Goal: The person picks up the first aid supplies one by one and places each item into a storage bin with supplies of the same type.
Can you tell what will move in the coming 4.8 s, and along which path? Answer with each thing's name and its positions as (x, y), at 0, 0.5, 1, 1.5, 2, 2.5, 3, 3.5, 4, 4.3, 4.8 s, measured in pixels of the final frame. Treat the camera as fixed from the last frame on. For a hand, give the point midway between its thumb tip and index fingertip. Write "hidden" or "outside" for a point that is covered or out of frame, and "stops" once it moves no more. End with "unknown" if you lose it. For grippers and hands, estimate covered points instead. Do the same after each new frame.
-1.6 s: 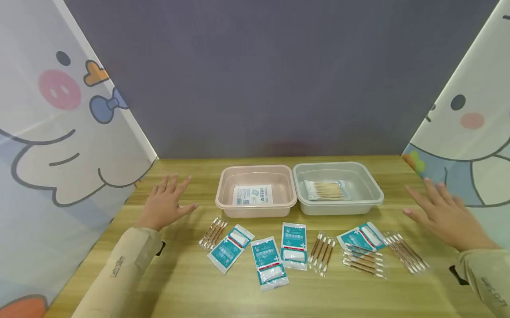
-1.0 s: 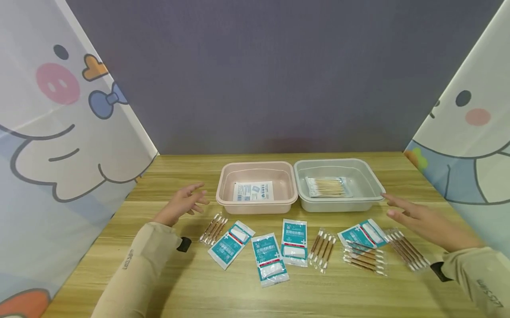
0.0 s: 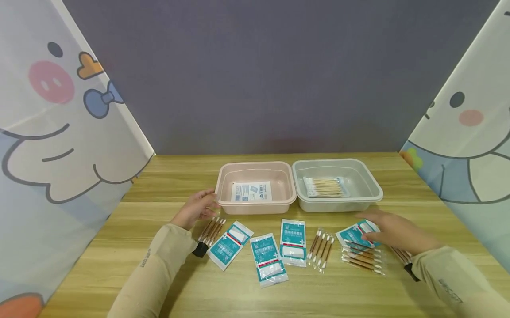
teal and white bandage packet: (359, 235) (359, 235) (357, 236) (357, 237) (358, 235) (357, 234) (355, 225) (347, 225) (332, 218) (322, 212) (299, 196)
right hand: (362, 231) (359, 237) (358, 238) (358, 237) (361, 238) (357, 230) (357, 218) (349, 215) (332, 207) (322, 201) (299, 186)

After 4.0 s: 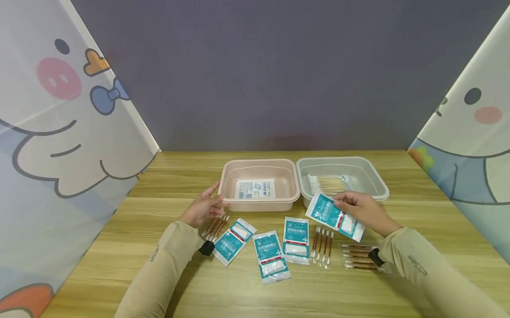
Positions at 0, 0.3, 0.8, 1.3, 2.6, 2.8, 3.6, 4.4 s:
teal and white bandage packet: (335, 217) (325, 211) (302, 194) (294, 187) (268, 171) (265, 171) (260, 178) (258, 191)
right hand: (336, 206) (326, 200) (302, 184) (295, 176) (273, 164) (268, 164) (259, 169) (256, 175)

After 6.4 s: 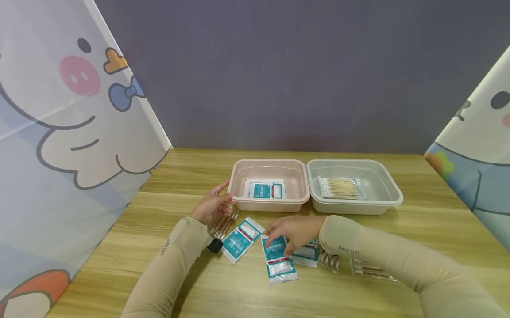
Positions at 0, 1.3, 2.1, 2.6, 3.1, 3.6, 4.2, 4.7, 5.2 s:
teal and white bandage packet: (279, 257) (276, 259) (275, 257) (277, 251) (278, 248) (279, 232) (276, 205) (272, 188) (271, 176)
right hand: (274, 259) (269, 271) (270, 263) (264, 256) (262, 244) (265, 227) (267, 194) (265, 177) (266, 163)

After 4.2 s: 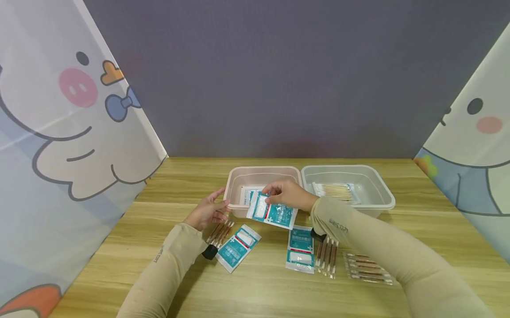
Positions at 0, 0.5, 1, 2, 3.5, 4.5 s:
teal and white bandage packet: (272, 211) (268, 195) (267, 183) (263, 177) (269, 192) (269, 197)
right hand: (262, 201) (261, 184) (261, 170) (253, 167) (260, 176) (264, 200)

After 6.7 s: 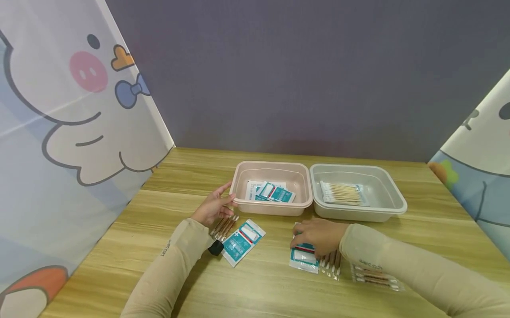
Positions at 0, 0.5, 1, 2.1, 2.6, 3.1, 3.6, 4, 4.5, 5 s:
teal and white bandage packet: (305, 248) (303, 249) (302, 249) (305, 244) (306, 248) (305, 244) (301, 237) (295, 230) (288, 209) (283, 190)
right hand: (305, 257) (303, 256) (300, 256) (298, 252) (294, 245) (294, 240) (291, 228) (288, 221) (284, 198) (280, 177)

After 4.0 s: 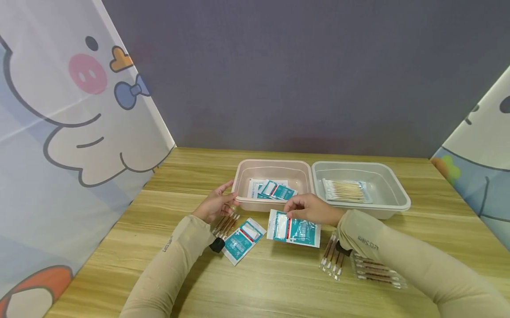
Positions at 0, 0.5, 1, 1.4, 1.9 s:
teal and white bandage packet: (294, 229) (288, 208) (282, 188) (276, 175) (273, 169)
right hand: (287, 219) (283, 197) (279, 175) (275, 162) (270, 157)

